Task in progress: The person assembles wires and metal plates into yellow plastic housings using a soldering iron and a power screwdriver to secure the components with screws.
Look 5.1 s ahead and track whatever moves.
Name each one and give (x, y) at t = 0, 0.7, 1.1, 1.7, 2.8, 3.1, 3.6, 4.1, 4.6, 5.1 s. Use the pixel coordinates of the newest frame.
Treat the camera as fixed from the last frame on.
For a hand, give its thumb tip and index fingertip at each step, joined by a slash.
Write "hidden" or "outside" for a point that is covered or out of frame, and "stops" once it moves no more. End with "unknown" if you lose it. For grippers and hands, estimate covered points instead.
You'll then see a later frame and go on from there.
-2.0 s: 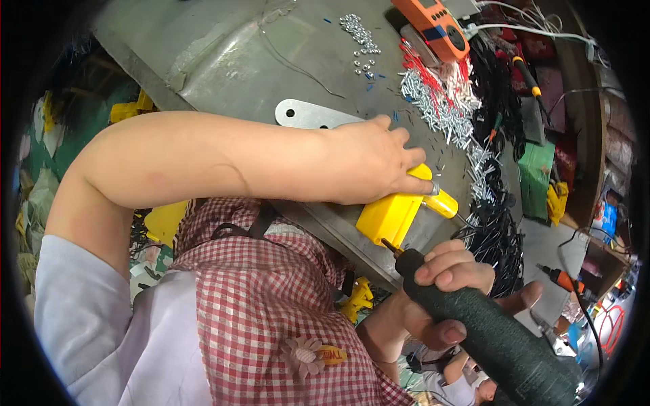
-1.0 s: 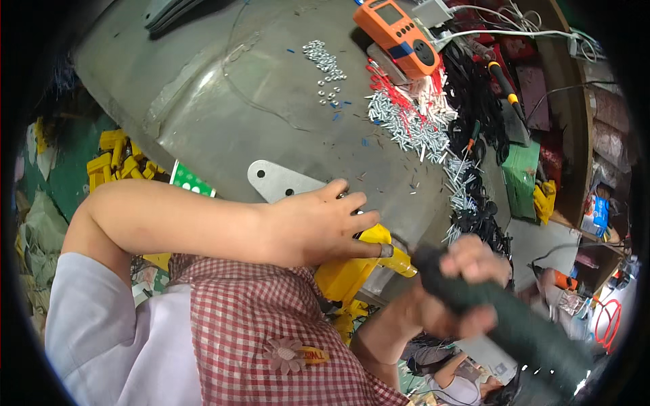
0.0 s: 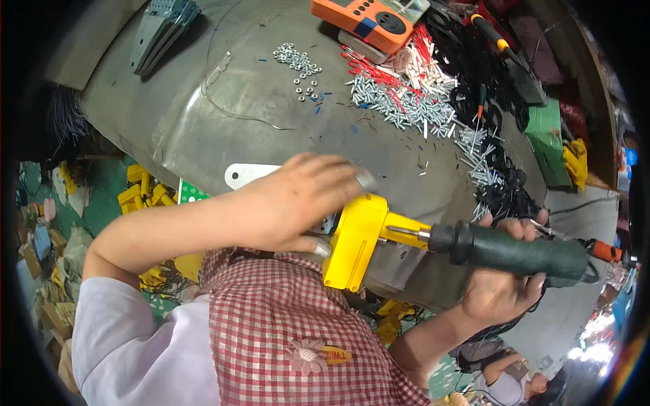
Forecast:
dark green power screwdriver: (503, 251) (467, 235) (463, 235) (459, 235) (459, 234) (458, 235) (461, 235) (464, 241) (472, 255) (460, 258)
assembled yellow heating tool with cord: (361, 225) (360, 221) (356, 221) (349, 219) (350, 218) (349, 218) (350, 218) (349, 224) (362, 205) (361, 205)
left hand: (320, 247)/(369, 209) (336, 226)/(359, 179) (296, 110)/(308, 94) (307, 202)/(303, 192) (298, 199)/(302, 191) (299, 198)/(300, 191) (303, 204)/(297, 193) (299, 212)/(316, 200) (316, 223)/(328, 195) (313, 139)/(314, 112)
right hand: (549, 281)/(543, 211) (508, 241)/(501, 216) (507, 245)/(495, 208) (508, 245)/(500, 212) (504, 238)/(495, 214) (504, 239)/(496, 217) (506, 245)/(500, 220) (506, 245)/(500, 223) (514, 265)/(515, 232) (501, 272)/(502, 237)

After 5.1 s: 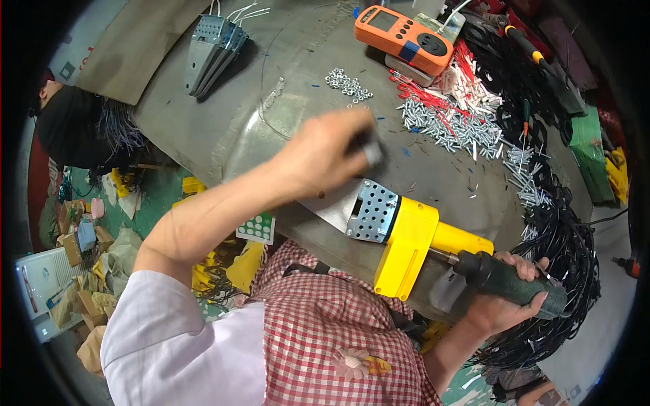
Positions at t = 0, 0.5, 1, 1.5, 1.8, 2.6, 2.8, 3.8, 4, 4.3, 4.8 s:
dark green power screwdriver: (505, 281) (503, 279) (502, 282) (502, 283) (503, 282) (504, 281) (503, 284) (584, 269) (570, 271) stops
assembled yellow heating tool with cord: (411, 228) (411, 228) (409, 227) (408, 227) (409, 225) (408, 223) (407, 227) (403, 221) (389, 216) (279, 141) (254, 121)
left hand: (365, 161)/(365, 136) (343, 186)/(351, 172) (349, 235)/(355, 226) (354, 241)/(366, 219) (357, 238)/(369, 224) (355, 229)/(365, 221) (356, 231)/(365, 220) (351, 228)/(386, 180) (335, 231)/(368, 169) (245, 168)/(267, 148) (221, 218)/(220, 207)
right hand: (543, 295)/(546, 259) (541, 294)/(542, 259) (541, 295)/(541, 267) (542, 297)/(542, 264) (541, 296)/(543, 262) (539, 296)/(541, 269) (539, 297)/(540, 270) (586, 265)/(602, 262) (561, 209)/(561, 188) (456, 184)/(462, 170) (455, 14)/(456, 16)

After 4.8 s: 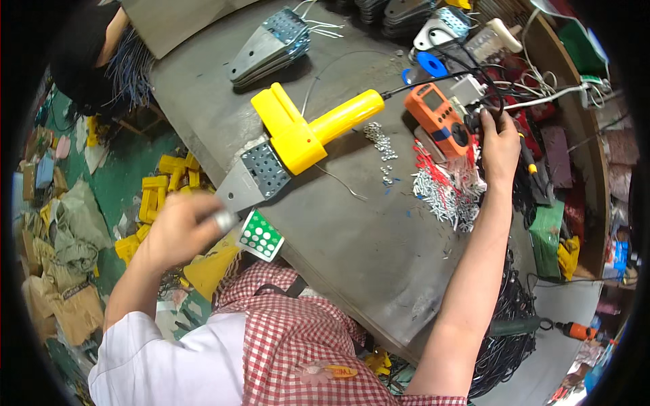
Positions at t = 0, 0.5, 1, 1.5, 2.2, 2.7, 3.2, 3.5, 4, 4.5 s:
assembled yellow heating tool with cord: (297, 144) (297, 144) (297, 144) (297, 144) (273, 127) (122, 189) hidden hidden hidden hidden
perforated metal heating plate with wires: (267, 45) (267, 45) (267, 45) (267, 45) (267, 45) (267, 45) (274, 43) (350, 189) (343, 226) (349, 231)
black ring gasket: hidden hidden hidden hidden hidden hidden hidden hidden (466, 231) (417, 268)
left hand: (222, 221)/(222, 209) (267, 260)/(268, 242) (275, 265)/(281, 247) (242, 222)/(226, 202) (331, 138)/(342, 98) (130, 214)/(129, 199) (255, 68)/(248, 51) (306, 204)/(315, 182) (370, 278)/(385, 258) (390, 266)/(407, 257)
right hand: (482, 111)/(481, 111) (465, 131)/(481, 121) (293, 262)/(297, 250) (333, 169)/(337, 162) (439, 120)/(448, 109) (338, 202)/(329, 178) (335, 219)/(333, 201) (491, 237)/(491, 233) (460, 239)/(468, 234) (397, 285)/(440, 263)

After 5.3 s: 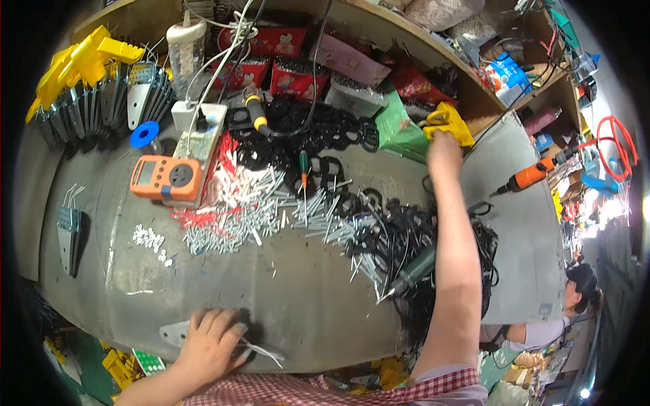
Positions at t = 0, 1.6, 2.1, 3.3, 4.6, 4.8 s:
perforated metal heating plate with wires: (188, 334) (208, 344) (208, 344) (208, 344) (196, 324) (191, 326)
yellow plastic housing half: (445, 122) (223, 293) (152, 292) (173, 359) (257, 318) (252, 320)
bunch of yellow housing halves: (451, 126) (366, 177) stops
left hand: (244, 354)/(240, 326) (226, 332)/(223, 288) (174, 311)/(167, 273) (205, 356)/(181, 327) (245, 347)/(235, 307) (235, 346)/(225, 311)
right hand: (434, 141)/(433, 132) (316, 276)/(306, 258) (300, 229)/(295, 220) (237, 363)/(235, 355) (290, 332)/(275, 312) (378, 269)/(402, 248)

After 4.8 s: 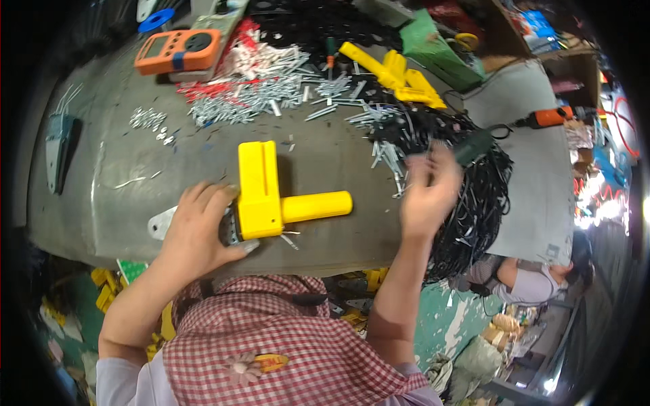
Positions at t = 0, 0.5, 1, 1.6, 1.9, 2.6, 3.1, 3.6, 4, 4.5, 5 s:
dark green power screwdriver: (462, 154) (424, 177) (383, 214) (378, 207) (372, 206) (373, 209) (380, 214) (383, 213) (387, 211) (391, 213) (379, 217)
perforated metal heating plate with wires: (188, 222) (180, 230) (187, 232) (189, 227) (195, 230) (196, 236) (198, 234) (198, 232) (195, 230) (182, 221) (175, 220)
black ring gasket: hidden (232, 234) (237, 237) (246, 229) (240, 227) (236, 231) (238, 233) (243, 230) (246, 231) (241, 220) (239, 218)
yellow plastic housing half: (264, 206) (260, 219) (264, 220) (272, 212) (265, 212) (262, 214) (264, 215) (268, 213) (273, 213) (267, 198) (257, 198)
left hand: (240, 243)/(233, 195) (236, 257)/(231, 203) (238, 260)/(236, 205) (242, 255)/(238, 198) (153, 142)/(152, 127) (209, 227)/(204, 217) (210, 231)/(205, 220) (211, 229)/(214, 214) (218, 232)/(223, 213) (247, 240)/(239, 174) (237, 240)/(228, 173)
right hand: (410, 162)/(435, 145) (462, 181)/(453, 157) (439, 204)/(421, 180) (427, 196)/(414, 175) (420, 195)/(406, 173) (418, 197)/(399, 176) (431, 205)/(412, 184) (437, 205)/(419, 183) (442, 206)/(425, 181) (448, 207)/(430, 177) (437, 209)/(418, 181)

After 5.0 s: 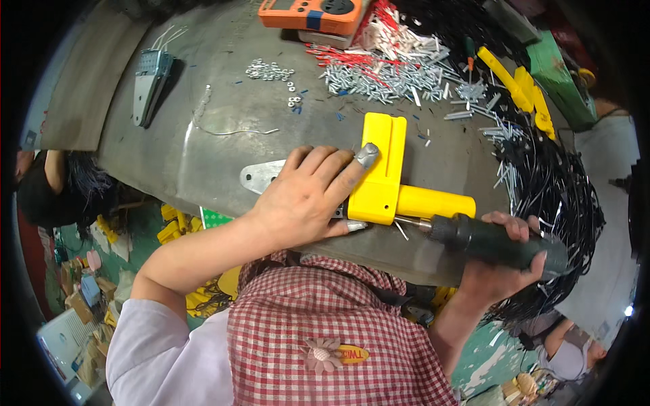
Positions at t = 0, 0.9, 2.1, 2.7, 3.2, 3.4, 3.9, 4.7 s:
dark green power screwdriver: (493, 243) (488, 251) (491, 250) (479, 247) (589, 202) (580, 203) stops
perforated metal heating plate with wires: (284, 184) (303, 184) (294, 184) (291, 181) (277, 189) (293, 197) (292, 205) (292, 205)
black ring gasket: (357, 200) (354, 194) (347, 194) (329, 190) (319, 200) (315, 203) (319, 210) (327, 221)
yellow plastic housing half: (380, 186) (382, 188) (376, 188) (361, 186) (354, 163) (353, 212) (369, 210) (369, 210)
black power cord: hidden hidden hidden hidden hidden hidden (536, 203) (453, 173)
left hand: (348, 222)/(363, 153) (283, 104)/(293, 91) (320, 218)/(318, 203) (317, 218)/(320, 206) (264, 184)/(259, 160) (283, 191)/(298, 170) (427, 276)/(453, 264) (424, 157)/(447, 144)
right hand: (543, 253)/(535, 219) (536, 261)/(529, 223) (540, 261)/(531, 231) (531, 259)/(523, 228) (577, 206)/(582, 210) (526, 196)/(534, 200) (516, 194)/(531, 195) (445, 182)/(458, 158)

